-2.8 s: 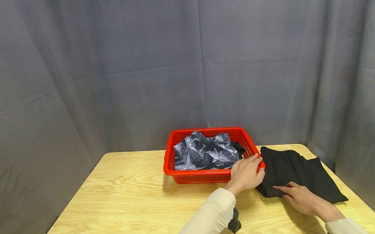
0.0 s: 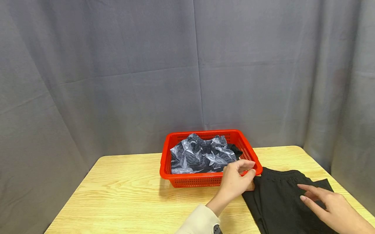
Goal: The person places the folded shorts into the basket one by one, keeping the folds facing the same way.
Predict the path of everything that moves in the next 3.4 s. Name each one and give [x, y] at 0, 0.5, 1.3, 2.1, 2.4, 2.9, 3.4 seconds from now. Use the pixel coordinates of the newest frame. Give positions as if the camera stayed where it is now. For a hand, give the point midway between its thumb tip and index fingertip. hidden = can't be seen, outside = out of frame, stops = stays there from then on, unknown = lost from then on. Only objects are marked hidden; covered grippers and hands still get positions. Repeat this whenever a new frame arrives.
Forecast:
folded black shorts: [295, 205] [295, 205] [298, 205] [299, 205] [299, 205] [302, 205] [305, 201]
left hand: [252, 164] [253, 181] [257, 192] [265, 190] [268, 192] [275, 197] [283, 196]
right hand: [292, 188] [312, 178] [317, 190] [311, 192] [308, 194] [308, 198] [309, 193]

